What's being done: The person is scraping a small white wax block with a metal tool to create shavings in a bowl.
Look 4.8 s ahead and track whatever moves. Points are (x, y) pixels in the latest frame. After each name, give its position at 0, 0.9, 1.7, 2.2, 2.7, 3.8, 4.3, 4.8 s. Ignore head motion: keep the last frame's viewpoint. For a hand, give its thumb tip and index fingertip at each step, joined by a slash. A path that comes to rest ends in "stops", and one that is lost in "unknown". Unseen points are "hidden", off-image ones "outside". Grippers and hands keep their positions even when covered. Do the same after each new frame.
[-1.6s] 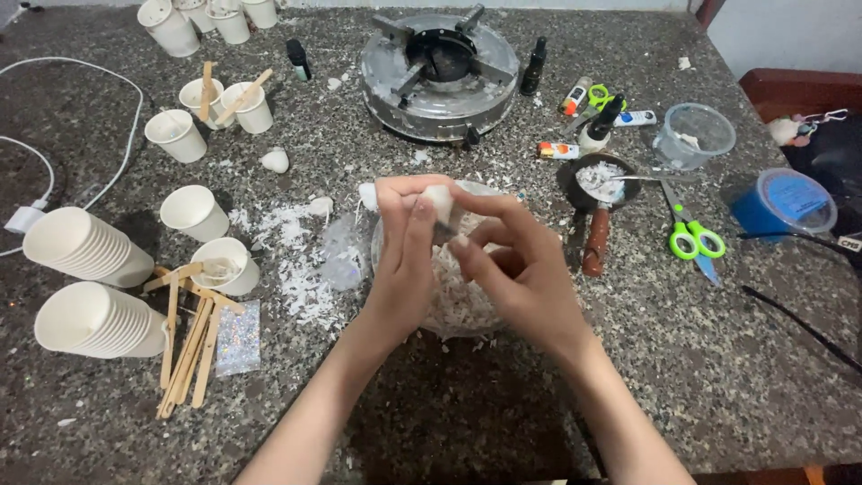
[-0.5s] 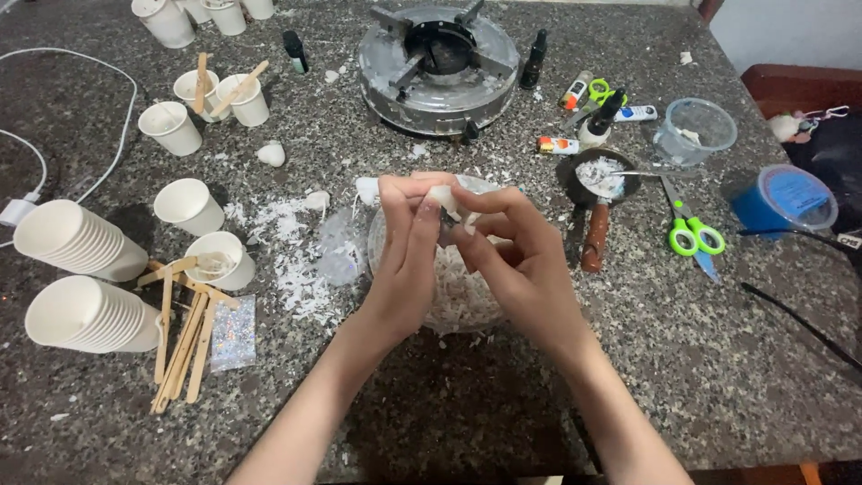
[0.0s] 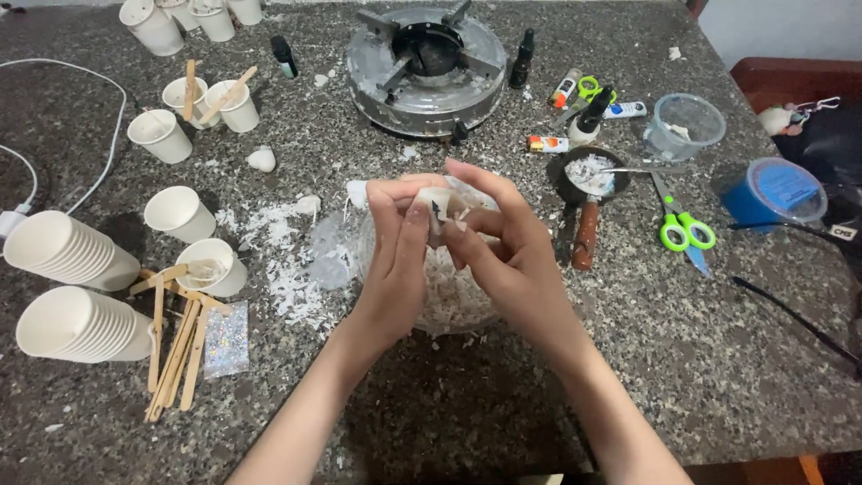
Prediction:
small white wax block: (434, 209) (403, 192) (405, 200) (405, 195) (392, 205) (405, 207) stops
thin metal scraping tool: (450, 222) (440, 211) (420, 230) (443, 204) (408, 231) (408, 240) (408, 238) (409, 231)
left hand: (420, 202)/(439, 198) (391, 171)/(407, 169) (360, 167)/(424, 174) (378, 170)/(414, 158) (346, 164)/(423, 203) (365, 176)/(433, 216) (369, 181)/(432, 212) (366, 184)/(427, 222)
right hand: (452, 223)/(448, 161) (442, 222)/(441, 207) (434, 238)/(428, 200) (455, 217)/(446, 198) (431, 235)/(422, 227) (429, 237)/(415, 243) stops

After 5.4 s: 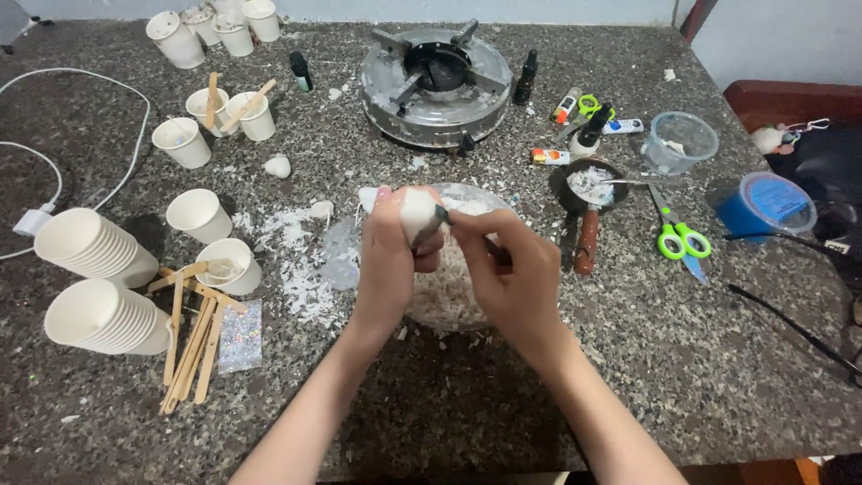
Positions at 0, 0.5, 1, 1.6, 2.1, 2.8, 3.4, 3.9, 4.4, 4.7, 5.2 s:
thin metal scraping tool: (443, 216) (417, 242) (426, 234) (416, 244) (431, 229) (417, 245) (425, 236) (453, 215) (417, 242) (427, 234) (417, 246)
left hand: (385, 182)/(441, 228) (381, 184)/(443, 218) (384, 188)/(444, 216) (380, 184)/(440, 218) (385, 186)/(438, 231) (377, 192)/(438, 208) (389, 200)/(442, 224) (393, 194)/(444, 233) (383, 187)/(442, 224) (391, 207)/(437, 237) (378, 190)/(440, 217)
right hand: (461, 223)/(449, 225) (437, 243)/(424, 244) (441, 234)/(434, 234) (433, 249)/(426, 250) (451, 234)/(444, 233) (431, 251)/(423, 248) (443, 234)/(435, 237) (459, 224)/(453, 224) (431, 243)/(424, 244) (437, 241)/(435, 240) (433, 252)/(428, 250)

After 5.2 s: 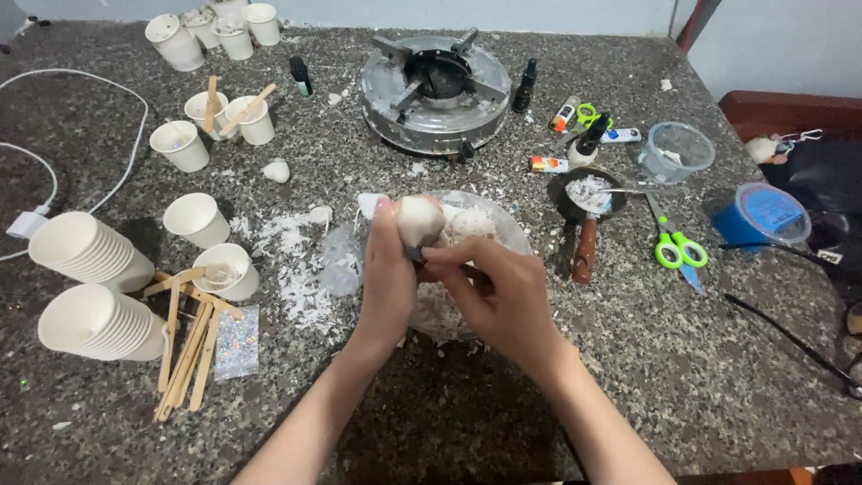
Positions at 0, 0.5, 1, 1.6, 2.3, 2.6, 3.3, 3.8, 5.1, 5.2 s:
thin metal scraping tool: (418, 253) (426, 243) (434, 236) (419, 252) (418, 252) (422, 250) (429, 248) (474, 210) (427, 251) (431, 245)
left hand: (379, 197)/(441, 225) (386, 202)/(445, 229) (393, 201)/(448, 232) (376, 201)/(428, 230) (380, 199)/(439, 229) (387, 204)/(442, 231) (384, 197)/(439, 232) (397, 205)/(449, 237) (384, 205)/(437, 232) (389, 206)/(443, 235)
right hand: (433, 260)/(429, 257) (445, 246)/(438, 247) (448, 238)/(444, 240) (433, 255)/(428, 255) (433, 257)/(428, 258) (436, 250)/(431, 254) (443, 250)/(441, 248) (486, 224)/(490, 220) (443, 255)/(443, 252) (443, 251)/(446, 248)

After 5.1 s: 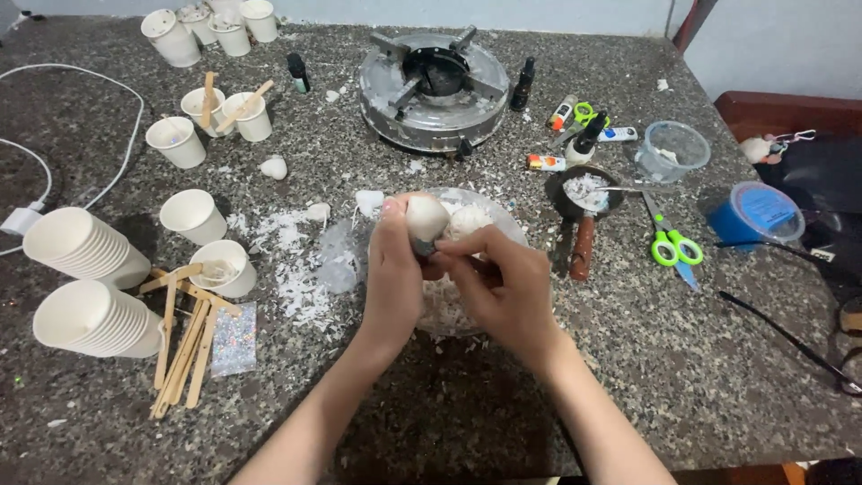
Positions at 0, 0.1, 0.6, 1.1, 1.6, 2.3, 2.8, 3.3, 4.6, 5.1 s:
small white wax block: (426, 218) (430, 219) (429, 221) (404, 200) (402, 188) (428, 192) (429, 209) (429, 213) (422, 208) (431, 211)
thin metal scraping tool: (427, 248) (432, 242) (439, 231) (465, 206) (483, 193) (464, 217) (449, 235) (447, 238) (442, 237) (457, 219)
left hand: (384, 201)/(437, 228) (390, 202)/(444, 231) (396, 202)/(440, 234) (439, 191)/(424, 179) (438, 192)/(411, 156) (424, 187)/(447, 180) (396, 204)/(434, 197) (400, 204)/(431, 193) (398, 196)/(422, 187) (406, 197)/(428, 198)
right hand: (443, 251)/(444, 248) (443, 248)/(446, 245) (455, 238)/(456, 237) (474, 218)/(475, 213) (497, 208)/(491, 194) (478, 230)/(473, 205) (455, 242)/(450, 204) (452, 246)/(444, 212) (450, 243)/(442, 199) (466, 231)/(449, 206)

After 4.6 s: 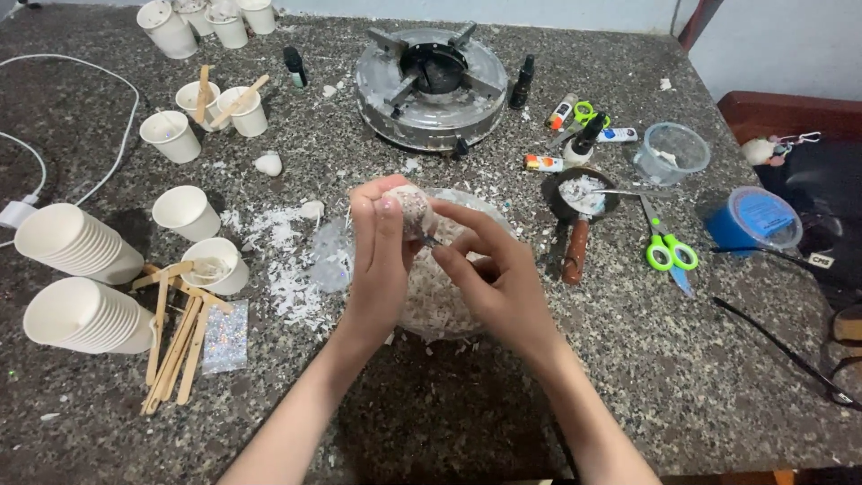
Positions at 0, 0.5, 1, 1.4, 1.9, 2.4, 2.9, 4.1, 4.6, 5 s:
small white wax block: (409, 212) (418, 215) (414, 217) (426, 222) (417, 219) (417, 218) (425, 223) (425, 220) (424, 221) (435, 232)
thin metal scraping tool: (430, 241) (445, 224) (428, 245) (447, 223) (431, 245) (428, 251) (452, 236) (439, 247) (440, 250) (460, 230)
left hand: (384, 200)/(410, 190) (392, 202)/(417, 202) (388, 204)/(412, 201) (404, 206)/(426, 206) (397, 208)/(417, 205) (395, 202)/(409, 204) (404, 210)/(422, 211) (413, 210)/(427, 205) (412, 217)/(427, 207) (422, 221)/(432, 210)
right hand: (438, 247)/(431, 203) (453, 236)/(437, 210) (438, 251)/(430, 218) (451, 235)/(438, 221) (441, 253)/(432, 221) (440, 261)/(431, 216) (454, 252)/(442, 218) (449, 258)/(439, 221) (450, 263)/(446, 222) (464, 236)/(456, 219)

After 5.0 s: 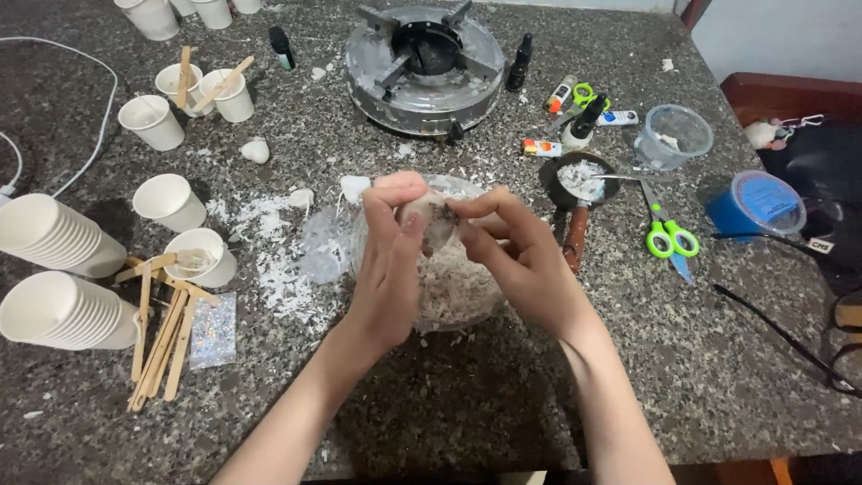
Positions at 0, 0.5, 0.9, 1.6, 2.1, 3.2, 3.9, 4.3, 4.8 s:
small white wax block: (427, 220) (415, 212) (418, 211) (400, 194) (402, 204) (403, 219) (410, 225) (405, 221) (405, 219)
thin metal scraping tool: (454, 217) (438, 231) (440, 227) (470, 188) (435, 218) (424, 239) (442, 226) (427, 245) (424, 249)
left hand: (412, 208)/(424, 196) (401, 202)/(412, 194) (400, 205)/(411, 196) (432, 205)/(394, 158) (406, 179)/(411, 177) (372, 185)/(413, 205) (376, 192)/(420, 218) (373, 195)/(413, 212) (367, 191)/(410, 209)
right hand: (458, 224)/(450, 205) (444, 241)/(437, 211) (449, 233)/(442, 212) (479, 209)/(455, 185) (441, 229)/(435, 192) (435, 250)/(423, 201) (449, 234)/(428, 209) (438, 254)/(421, 213) (435, 261)/(419, 214)

